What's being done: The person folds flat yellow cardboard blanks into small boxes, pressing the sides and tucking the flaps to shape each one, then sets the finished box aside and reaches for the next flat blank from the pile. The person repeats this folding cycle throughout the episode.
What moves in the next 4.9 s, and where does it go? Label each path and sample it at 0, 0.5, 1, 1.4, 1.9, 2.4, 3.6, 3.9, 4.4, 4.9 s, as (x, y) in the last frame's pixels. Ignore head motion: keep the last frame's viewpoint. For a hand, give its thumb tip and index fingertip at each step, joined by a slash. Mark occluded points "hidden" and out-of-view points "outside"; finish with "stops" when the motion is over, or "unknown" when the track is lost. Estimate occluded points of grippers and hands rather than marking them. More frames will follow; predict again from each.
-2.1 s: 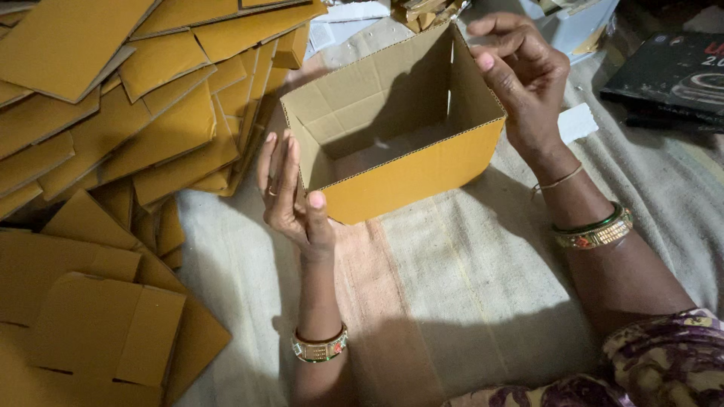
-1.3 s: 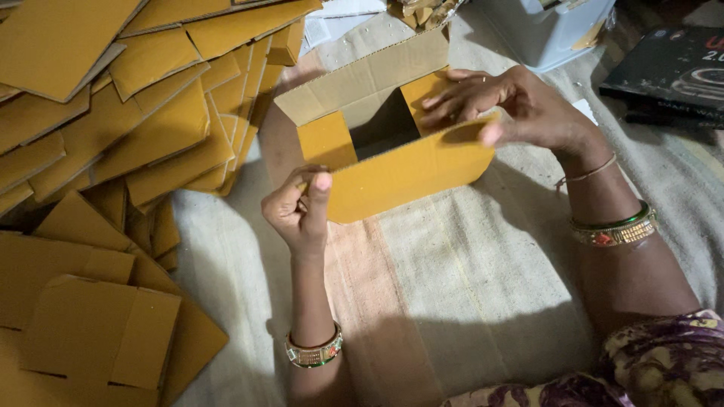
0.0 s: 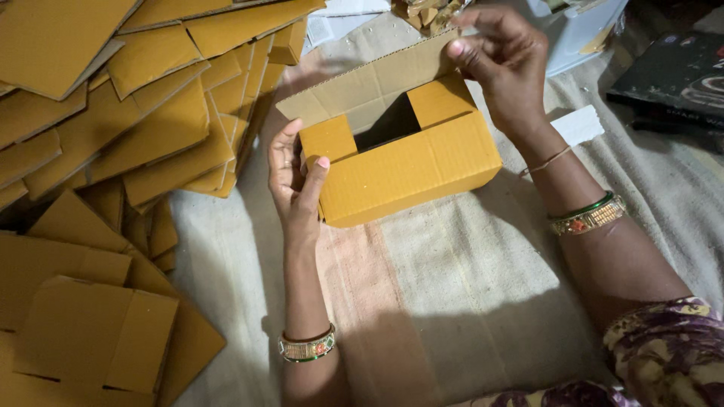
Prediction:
small yellow cardboard box: (395, 140) (398, 144) (400, 146) (400, 145) (398, 145) (398, 145) (386, 153) (384, 146) (387, 149) (378, 142)
left hand: (324, 157)/(299, 122) (325, 159)/(286, 129) (324, 159)/(322, 145) (325, 161)/(323, 141) (326, 163)/(324, 143) (331, 159)/(329, 143) (463, 171)/(396, 96) (351, 134)/(295, 108) (327, 151)/(325, 134) (309, 149)/(323, 139)
right hand: (453, 46)/(459, 30) (494, 21)/(476, 60) (463, 98)/(464, 92) (461, 132)/(452, 100) (452, 128)/(449, 105) (360, 196)/(343, 148) (416, 118)/(411, 71) (421, 107)/(420, 63) (424, 105)/(424, 61) (418, 100)/(447, 50)

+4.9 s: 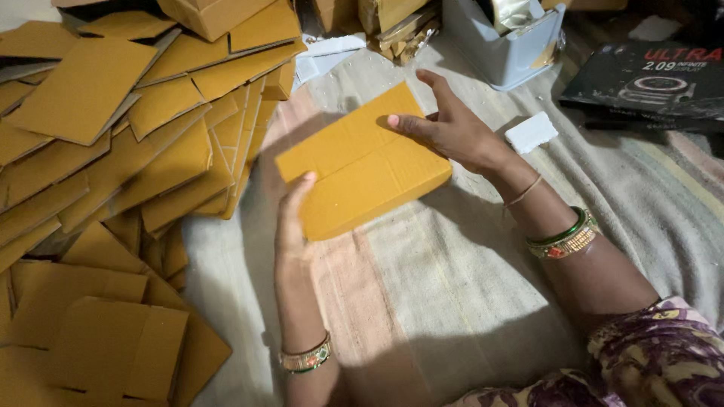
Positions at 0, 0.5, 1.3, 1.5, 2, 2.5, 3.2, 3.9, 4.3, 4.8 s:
small yellow cardboard box: (364, 161) (365, 133) (390, 169) (392, 170) (396, 177) (397, 177) (397, 177) (395, 175) (393, 181) (398, 148)
left hand: (301, 172)/(314, 162) (340, 190)/(319, 169) (350, 206)/(356, 201) (350, 207)/(312, 180) (357, 210)/(320, 176) (349, 203)/(334, 199) (344, 200)/(316, 174) (346, 207)/(316, 176) (347, 226)/(312, 175) (367, 195)/(313, 148)
right hand: (395, 119)/(419, 73) (434, 148)/(409, 98) (452, 155)/(436, 135) (443, 151)/(433, 88) (438, 156)/(419, 114) (440, 154)/(431, 138) (431, 148)/(415, 112) (428, 140)/(435, 133) (436, 145)/(423, 125) (438, 93)/(426, 76)

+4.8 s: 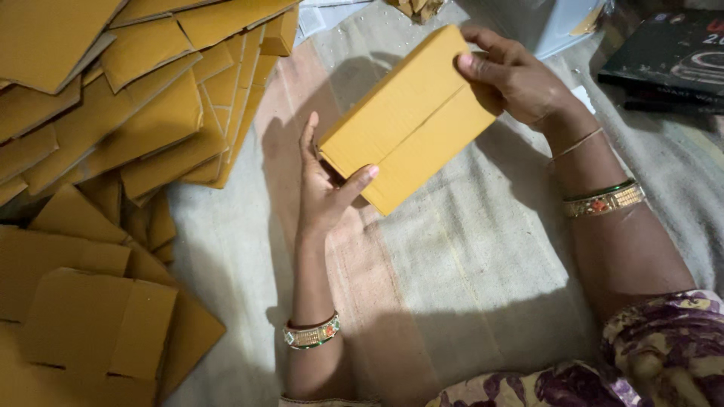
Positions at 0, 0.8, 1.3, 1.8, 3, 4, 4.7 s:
small yellow cardboard box: (408, 120) (412, 133) (424, 128) (409, 131) (405, 126) (425, 123) (404, 138)
left hand: (373, 169)/(315, 115) (380, 172)/(333, 116) (430, 184)/(363, 97) (464, 141)/(448, 39) (375, 149)/(310, 122) (373, 139)/(345, 119) (364, 141)/(322, 134)
right hand: (459, 60)/(445, 39) (467, 44)/(442, 51) (471, 48)/(451, 56) (464, 34)/(441, 38) (459, 36)/(436, 49) (370, 142)/(353, 99) (421, 78)/(428, 37)

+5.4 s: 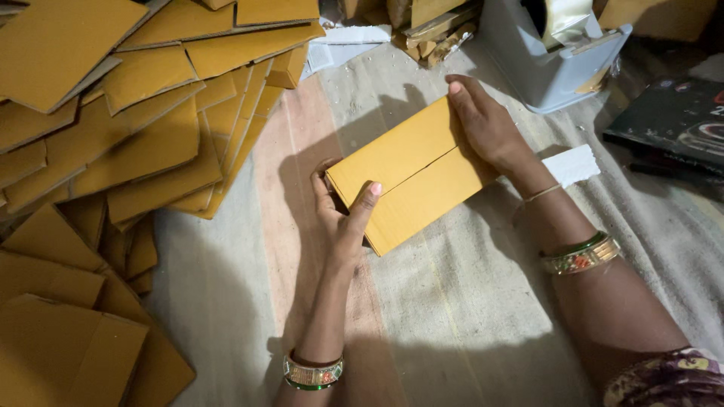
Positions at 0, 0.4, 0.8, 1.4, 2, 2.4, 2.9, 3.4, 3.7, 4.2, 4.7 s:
small yellow cardboard box: (413, 173) (402, 171) (391, 167) (388, 158) (395, 167) (406, 164) (399, 167) (418, 173) (413, 170) (404, 185) (385, 192)
left hand: (377, 187)/(344, 161) (385, 179)/(304, 136) (461, 183)/(430, 80) (441, 194)/(397, 99) (362, 191)/(334, 161) (362, 190)/(350, 167) (369, 192)/(352, 166) (368, 200)/(389, 190) (368, 205)/(383, 196) (437, 294)/(370, 186) (462, 172)/(402, 95)
right hand: (455, 88)/(451, 83) (443, 80)/(427, 103) (435, 70)/(422, 60) (436, 81)/(424, 94) (439, 82)/(424, 95) (356, 178)/(349, 127) (445, 91)/(452, 64) (456, 99)/(441, 107) (446, 108)/(437, 109) (424, 124)/(416, 111) (414, 119)/(399, 109)

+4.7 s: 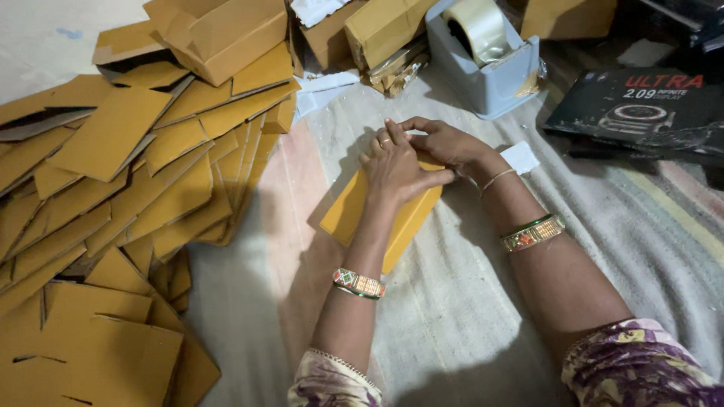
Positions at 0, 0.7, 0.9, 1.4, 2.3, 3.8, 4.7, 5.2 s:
small yellow cardboard box: (382, 206) (397, 193) (375, 171) hidden hidden hidden hidden hidden
small yellow cardboard box: hidden hidden hidden hidden hidden (429, 95) (407, 170) (412, 173)
left hand: (451, 179)/(387, 119) (412, 236)/(344, 173) (377, 224)/(313, 164) (91, 221)/(6, 255) (226, 206)/(239, 206) (269, 194)/(281, 211) (359, 234)/(296, 162) (371, 230)/(372, 189)
right hand: (395, 138)/(383, 131) (402, 133)/(392, 130) (424, 92)/(405, 111) (412, 118)/(410, 117) (430, 131)/(429, 125) (522, 23)/(525, 15) (474, 41)/(433, 50) (413, 128)/(427, 67)

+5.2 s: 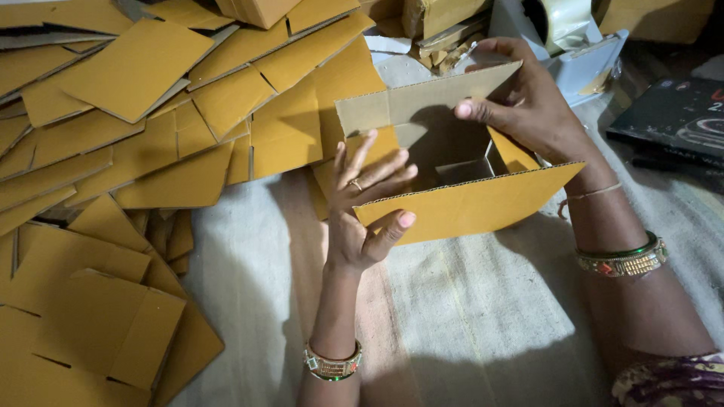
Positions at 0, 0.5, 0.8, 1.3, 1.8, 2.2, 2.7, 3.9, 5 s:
small yellow cardboard box: (455, 161) (446, 165) (437, 169) (437, 184) (436, 183) (438, 183) (438, 183) (438, 182) (425, 192)
left hand: (409, 214)/(409, 171) (387, 212)/(385, 189) (384, 185)/(349, 153) (382, 189)/(345, 145) (378, 193)/(371, 167) (367, 181)/(373, 156) (366, 184)/(371, 160) (370, 183)/(346, 133) (505, 226)/(397, 149)
right hand: (462, 112)/(483, 50) (466, 149)/(474, 48) (489, 148)/(465, 76) (503, 165)/(474, 125) (505, 177)/(476, 147) (500, 175)/(467, 140) (500, 176)/(467, 139) (400, 171)/(408, 118) (453, 122)/(458, 118)

